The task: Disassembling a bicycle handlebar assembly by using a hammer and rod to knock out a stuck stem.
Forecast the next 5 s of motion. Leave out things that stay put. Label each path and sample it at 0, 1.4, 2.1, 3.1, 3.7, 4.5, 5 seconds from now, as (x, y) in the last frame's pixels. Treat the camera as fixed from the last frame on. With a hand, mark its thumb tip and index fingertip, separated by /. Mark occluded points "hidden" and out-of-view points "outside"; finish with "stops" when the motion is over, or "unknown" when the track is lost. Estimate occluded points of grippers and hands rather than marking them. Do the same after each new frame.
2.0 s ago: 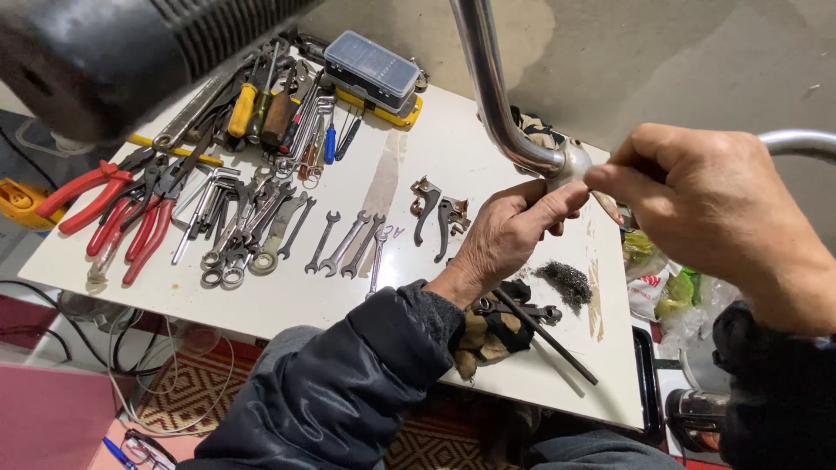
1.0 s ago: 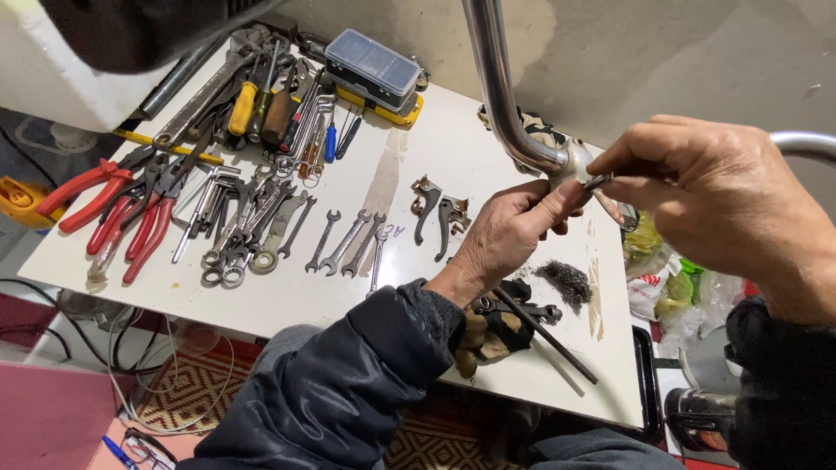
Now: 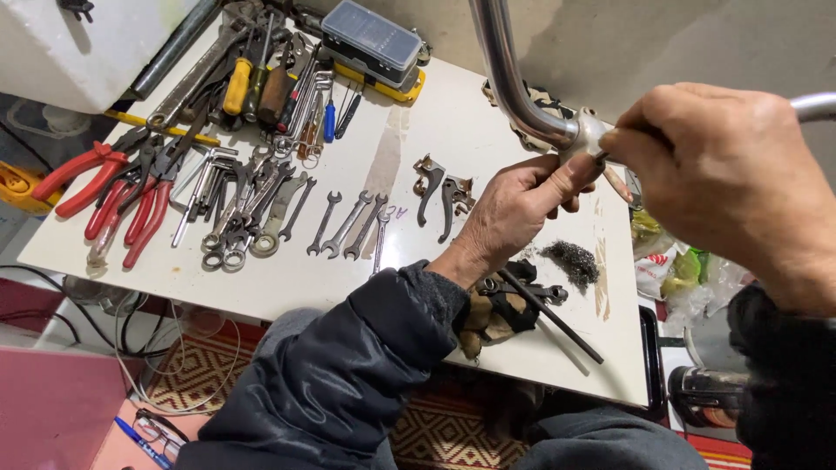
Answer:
left hand: (578, 165)/(589, 197) (573, 175)/(588, 203) (569, 177)/(586, 207) (577, 184)/(591, 212) (579, 191)/(586, 220) (585, 178)/(600, 202) (585, 184)/(595, 196)
right hand: (626, 127)/(636, 147) (595, 146)/(603, 153) (582, 143)/(619, 161) (599, 148)/(607, 164) (604, 152)/(618, 160) (622, 161)/(615, 154) (599, 138)/(651, 180)

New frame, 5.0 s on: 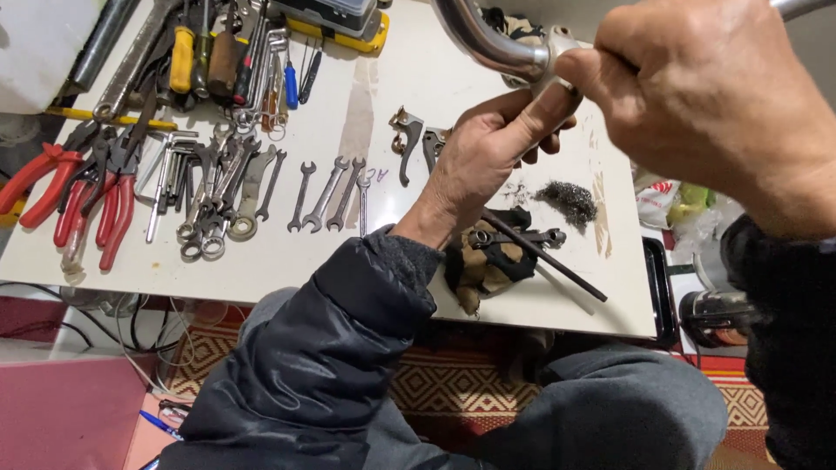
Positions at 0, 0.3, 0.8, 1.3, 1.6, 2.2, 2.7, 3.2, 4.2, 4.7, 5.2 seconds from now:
chrome bicycle handlebar with stem and black grips: (549, 60) (548, 57) (530, 51) (526, 48) (523, 53) (522, 51) (518, 31) (552, 38) (563, 37) (571, 46) (587, 66)
small dark metal hammer: (541, 255) (541, 255) (515, 237) (536, 200) (531, 204) (571, 215) stops
black double-ended socket wrench: (517, 238) (517, 238) (517, 238) (517, 238) (517, 238) (499, 241) (543, 192) (695, 135) (643, 151) (772, 149) outside
steel hex-head bolt: hidden (582, 66) (563, 55) (552, 50) (550, 51) (552, 51) (549, 34) (581, 48) (604, 61) (616, 68) (617, 95)
left hand: (555, 105)/(572, 121) (549, 104)/(570, 105) (530, 95)/(549, 108) (524, 88)/(544, 110) (520, 84)/(543, 112) (521, 86)/(543, 107) (517, 69)/(543, 100) (554, 65)/(574, 96) (575, 77)/(586, 107) (586, 89)/(598, 92) (589, 103)/(596, 130)
right hand: (572, 49)/(635, 92) (660, 47)/(661, 69) (538, 264)/(547, 257) (560, 224)/(557, 223) (557, 226)/(564, 223) (508, 252)/(505, 238) (540, 210)/(526, 179) (677, 42)/(614, 83) (620, 72)/(571, 62) (739, 28)/(661, 11) (687, 61)/(612, 75)

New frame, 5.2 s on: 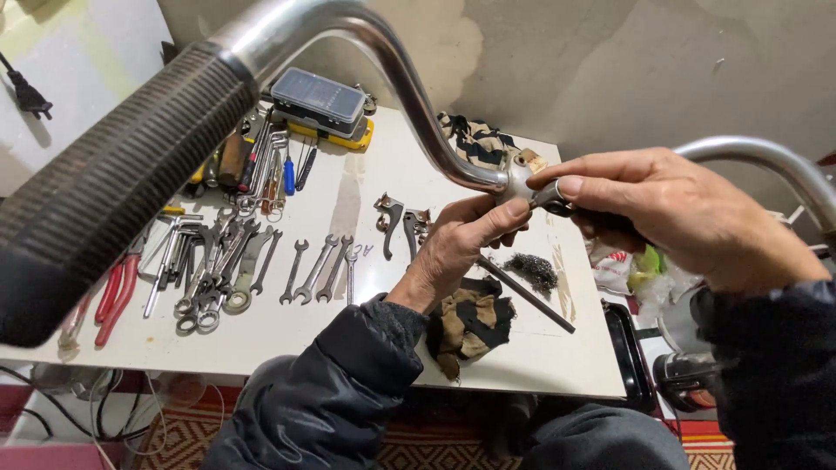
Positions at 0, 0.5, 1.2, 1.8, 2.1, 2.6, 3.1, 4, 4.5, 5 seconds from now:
chrome bicycle handlebar with stem and black grips: (515, 181) (521, 194) (526, 188) (517, 193) (516, 190) (508, 197) (503, 190) (504, 174) (506, 187) (512, 193)
black double-ended socket wrench: (604, 219) (604, 221) (553, 293) (573, 276) (542, 281) (571, 279) (558, 292) (591, 252) (574, 252) (571, 251)
left hand: (518, 207)/(530, 222) (528, 221)/(534, 237) (519, 209)/(526, 238) (523, 221)/(534, 225) (521, 217)/(531, 217) (521, 206)/(539, 199) (531, 183)/(519, 179) (530, 167)/(522, 174) (552, 194)/(548, 211) (558, 203)/(549, 225)
right hand: (574, 182)/(533, 187) (576, 201)/(547, 201) (565, 195)/(535, 199) (559, 194)/(528, 201) (559, 196)/(537, 198) (555, 200)/(531, 208) (567, 202)/(541, 204) (590, 190)/(558, 184) (567, 236)/(540, 222) (566, 238)/(540, 227)

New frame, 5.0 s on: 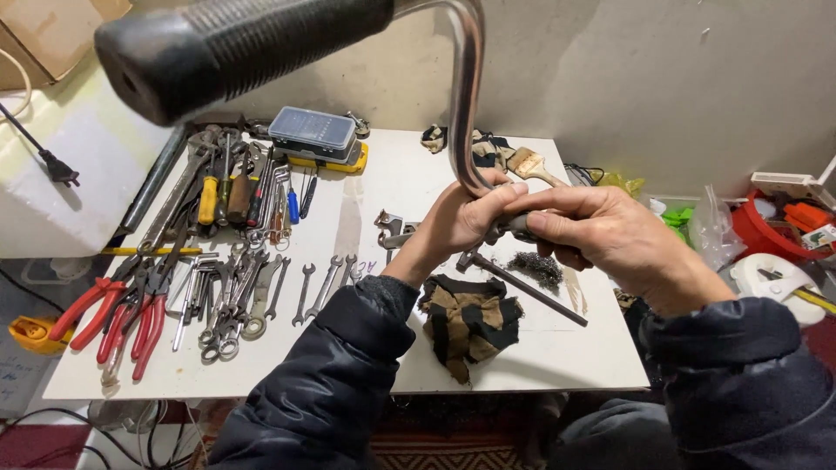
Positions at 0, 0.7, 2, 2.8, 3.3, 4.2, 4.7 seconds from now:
chrome bicycle handlebar with stem and black grips: (477, 185) (473, 185) (469, 178) (452, 179) stops
black double-ended socket wrench: (546, 232) (538, 241) (541, 213) (525, 196) (514, 196) (513, 197) (518, 192)
left hand: (519, 187)/(518, 210) (504, 179)/(512, 192) (498, 164)/(510, 176) (472, 160)/(481, 167) stops
right hand: (532, 220)/(508, 214) (526, 197)/(510, 201) (524, 197)/(506, 183) (489, 184)/(510, 200) (497, 205)/(473, 191) (499, 198)/(507, 205) (488, 190)/(510, 207)

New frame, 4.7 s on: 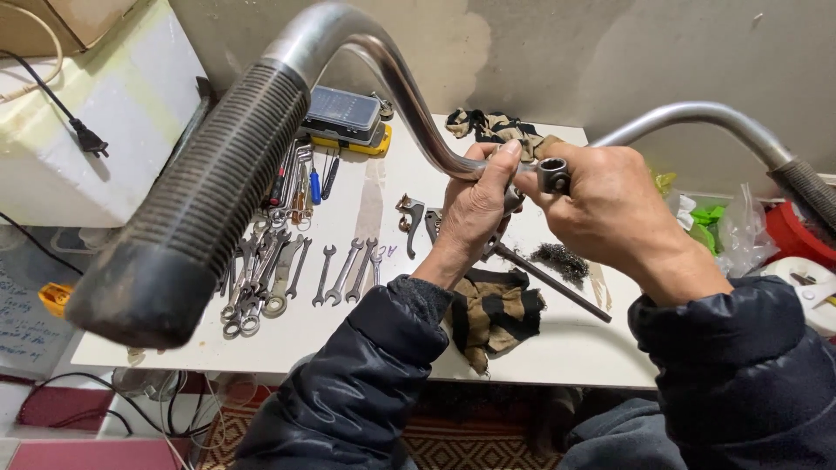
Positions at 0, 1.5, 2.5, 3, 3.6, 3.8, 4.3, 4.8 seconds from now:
black double-ended socket wrench: (555, 180) (554, 172) (549, 178) (579, 173) (581, 221) (586, 223) (591, 209) (532, 244)
right hand: (523, 177)/(546, 196) (514, 168)/(540, 187) (523, 162)/(546, 198) (521, 197)/(550, 167) (561, 160)/(537, 166) (557, 159)/(542, 167) (547, 177)/(536, 177) (555, 161)/(524, 183)

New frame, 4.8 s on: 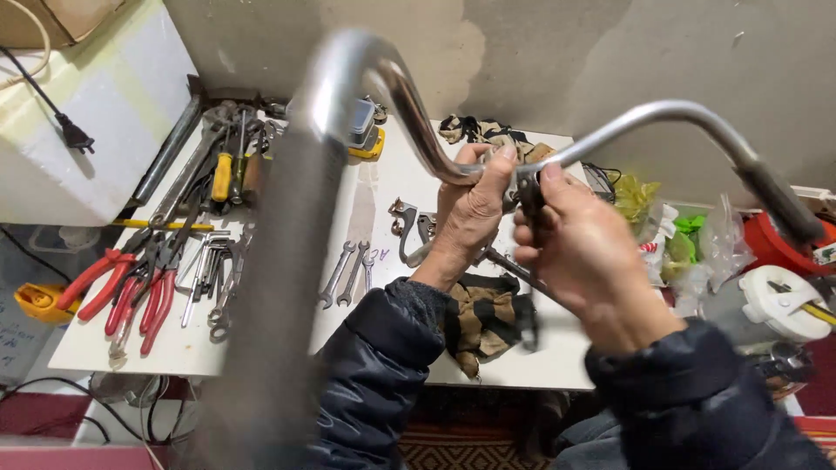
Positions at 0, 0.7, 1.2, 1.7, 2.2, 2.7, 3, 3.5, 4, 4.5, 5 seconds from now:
black double-ended socket wrench: (532, 248) (576, 232) (580, 223) (528, 270) (559, 267) (570, 243) (557, 196) (615, 248) (583, 196) (563, 198) (570, 192)
left hand: (506, 155)/(508, 160) (512, 155)/(521, 158) (526, 171)/(531, 175) (521, 160)/(522, 171) (516, 158)/(519, 164) (518, 159)/(520, 163) (520, 161)/(523, 165) (517, 156)/(520, 165) (512, 153)/(518, 160) (510, 153)/(517, 160) (510, 152)/(511, 154)
right hand: (557, 166)/(526, 187) (544, 184)/(516, 184) (550, 203)/(530, 197) (550, 183)/(523, 192) (543, 175)/(526, 188) (531, 198)/(520, 184) (526, 202)/(518, 177) (598, 143)/(575, 155) (534, 195)/(530, 194) (527, 193)/(528, 191) (525, 183)/(536, 193)

